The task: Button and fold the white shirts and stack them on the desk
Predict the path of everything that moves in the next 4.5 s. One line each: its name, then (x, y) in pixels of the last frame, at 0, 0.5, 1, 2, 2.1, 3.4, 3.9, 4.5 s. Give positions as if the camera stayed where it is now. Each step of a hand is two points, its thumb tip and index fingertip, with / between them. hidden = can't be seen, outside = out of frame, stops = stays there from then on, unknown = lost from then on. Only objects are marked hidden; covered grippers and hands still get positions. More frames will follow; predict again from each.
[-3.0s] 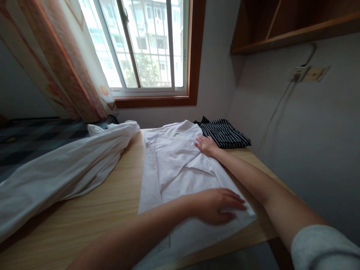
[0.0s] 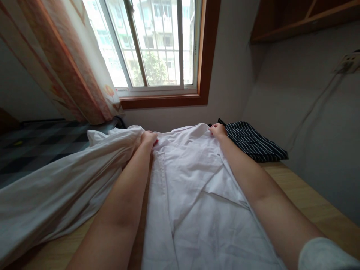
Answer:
white collared shirt: (197, 195) (206, 199) (215, 226) (221, 245) (220, 245) (214, 243) (214, 247) (217, 254)
right hand: (209, 129)/(210, 129) (221, 122)/(222, 123) (275, 164)/(273, 153) (271, 235)/(261, 221) (261, 229)/(255, 222) outside outside outside

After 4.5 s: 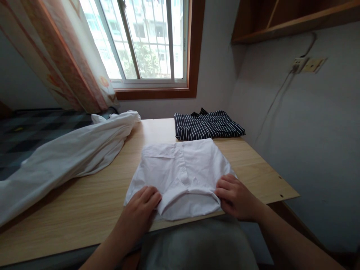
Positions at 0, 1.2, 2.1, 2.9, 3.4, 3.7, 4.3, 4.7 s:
left hand: (151, 205)/(161, 204) (152, 146)/(146, 152) (146, 143)/(142, 154) (143, 173)/(133, 185) (142, 177)/(143, 188) (138, 180)/(136, 179) (140, 187)/(144, 182) (128, 179)/(128, 175)
right hand: (221, 198)/(218, 201) (206, 136)/(213, 141) (209, 137)/(211, 144) (220, 165)/(221, 170) (224, 171)/(222, 179) (229, 168)/(229, 161) (226, 170)/(227, 175) (227, 160)/(227, 162)

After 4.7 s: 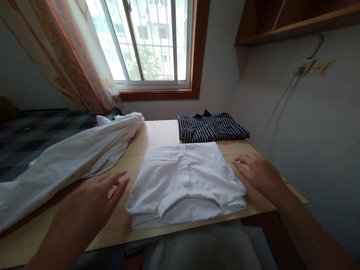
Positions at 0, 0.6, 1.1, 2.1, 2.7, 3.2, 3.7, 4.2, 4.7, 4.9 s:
white collared shirt: (186, 180) (185, 180) (185, 181) (185, 180) (184, 181) (175, 186) (166, 191) (164, 202) (169, 177) (181, 158)
left hand: (133, 182)/(133, 177) (171, 161)/(169, 153) (165, 155)/(162, 150) (170, 167)/(173, 160) (164, 202)/(173, 182) (146, 179)/(156, 173) (143, 155)/(137, 153) (149, 158)/(150, 155) (165, 126)/(167, 120) (181, 138)/(184, 122)
right hand: (233, 163)/(232, 166) (184, 156)/(185, 149) (193, 151)/(196, 145) (205, 150)/(202, 146) (205, 150)/(201, 146) (201, 159)/(202, 153) (187, 154)/(189, 156) (181, 155)/(187, 162) (187, 132)/(186, 131) (205, 133)/(205, 132)

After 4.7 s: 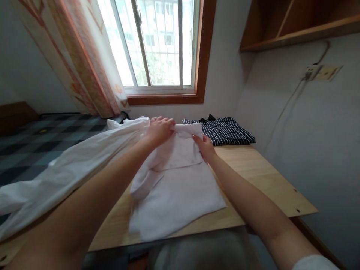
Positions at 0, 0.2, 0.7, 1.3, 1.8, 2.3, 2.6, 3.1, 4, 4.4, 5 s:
white collared shirt: (175, 180) (187, 162) (188, 164) (185, 182) (181, 183) (181, 183) (181, 182) (183, 182) (182, 180) stops
left hand: (173, 130)/(174, 124) (188, 142)/(191, 127) (196, 204)/(201, 189) (151, 172)/(154, 168) (165, 166)/(162, 157) (167, 164)/(162, 155) (155, 158)/(151, 152) (143, 159)/(137, 167) (148, 153)/(145, 157) (146, 153)/(144, 154) (145, 155)/(143, 150)
right hand: (193, 136)/(192, 135) (210, 138)/(211, 136) (225, 143)/(224, 148) (221, 160)/(226, 164) (196, 155)/(196, 149) (195, 156)/(196, 148) (197, 156)/(198, 149) (215, 155)/(220, 159) (201, 148)/(202, 148) (204, 143)/(205, 144) (205, 147)/(203, 146)

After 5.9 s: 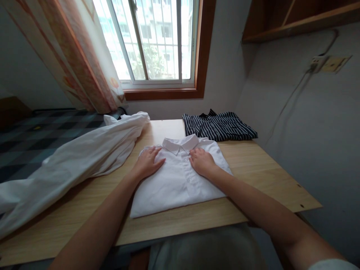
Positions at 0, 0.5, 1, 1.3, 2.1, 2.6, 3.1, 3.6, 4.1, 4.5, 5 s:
white collared shirt: (180, 175) (183, 175) (182, 176) (183, 176) (181, 180) (189, 181) (224, 122) (215, 121) (213, 124) stops
left hand: (164, 158)/(161, 149) (147, 161)/(137, 171) (152, 165)/(141, 168) (153, 166)/(146, 168) (151, 177)/(147, 173) (157, 182)/(153, 172) (187, 114)/(186, 107) (194, 128)/(189, 123) (192, 131)/(188, 124) (193, 132)/(189, 123) (167, 146)/(169, 141)
right hand: (191, 158)/(191, 154) (219, 150)/(223, 157) (215, 156)/(222, 157) (212, 157)/(218, 161) (209, 155)/(205, 151) (222, 165)/(217, 156) (257, 104)/(253, 102) (238, 120)/(241, 116) (237, 128)/(238, 121) (238, 127)/(237, 126) (210, 137)/(209, 133)

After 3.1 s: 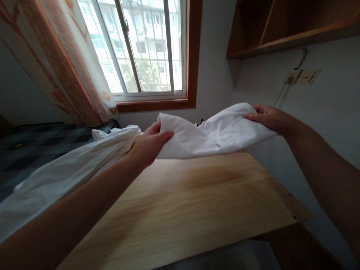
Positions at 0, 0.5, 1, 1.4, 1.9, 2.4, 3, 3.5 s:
loose white button-up shirt: (63, 177) (63, 177) (63, 177) (63, 177) (63, 177) (58, 182) (61, 184) (72, 183)
left hand: (174, 131)/(173, 123) (186, 139)/(182, 134) (185, 143)/(180, 136) (185, 144)/(181, 134) (159, 160)/(161, 154) (115, 153)/(96, 143) (118, 157)/(113, 151) (135, 162)/(131, 168)
right hand: (243, 117)/(239, 115) (229, 130)/(232, 125) (229, 137)/(230, 131) (230, 137)/(229, 135) (202, 148)/(202, 143) (184, 175)/(183, 165) (184, 179)/(181, 171) (183, 179)/(181, 172)

